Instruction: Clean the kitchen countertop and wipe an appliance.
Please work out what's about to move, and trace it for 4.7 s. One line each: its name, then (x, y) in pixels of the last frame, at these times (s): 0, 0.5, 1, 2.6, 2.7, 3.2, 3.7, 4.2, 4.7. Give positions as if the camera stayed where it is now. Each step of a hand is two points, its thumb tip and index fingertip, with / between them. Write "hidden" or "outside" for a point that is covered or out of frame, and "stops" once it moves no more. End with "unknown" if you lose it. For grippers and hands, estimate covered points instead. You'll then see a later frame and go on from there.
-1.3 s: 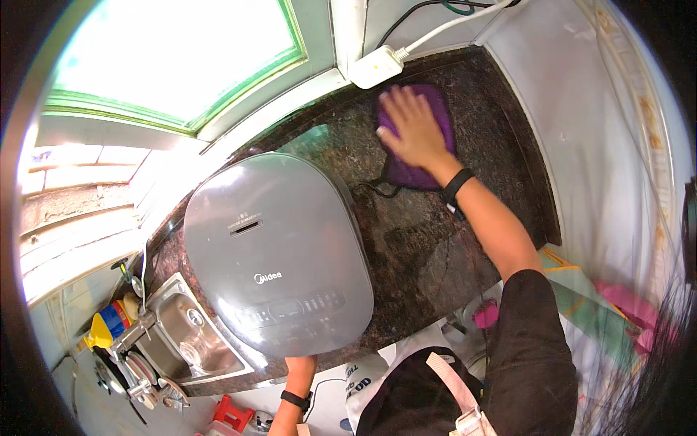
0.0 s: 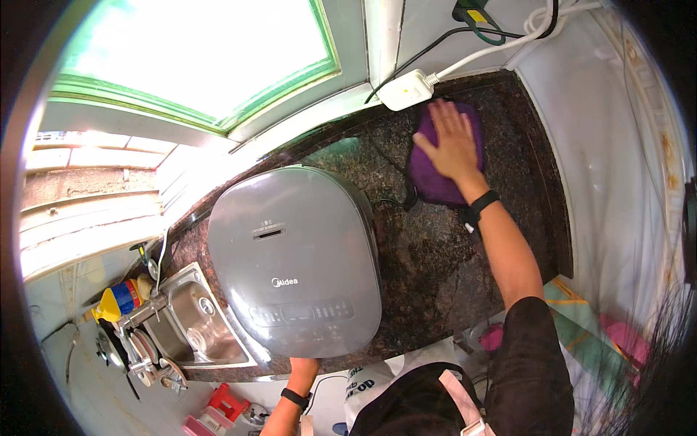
purple cleaning cloth: (445, 155) (379, 166) (465, 152) (368, 327) (319, 335) (256, 338) (336, 330) (483, 262) (493, 219)
left hand: (318, 346)/(316, 336) (315, 340)/(314, 329) (313, 340)/(312, 329) (313, 347)/(304, 339) (299, 359)/(292, 351) (268, 359)/(266, 358) (285, 366)/(284, 366) (351, 340)/(319, 315) (341, 348)/(316, 323)
right hand: (419, 135)/(434, 104) (353, 182)/(343, 152) (464, 123)/(477, 105) (348, 332)/(346, 312) (306, 340)/(296, 320) (254, 341)/(244, 318) (336, 328)/(319, 309) (479, 247)/(491, 227) (487, 207)/(502, 181)

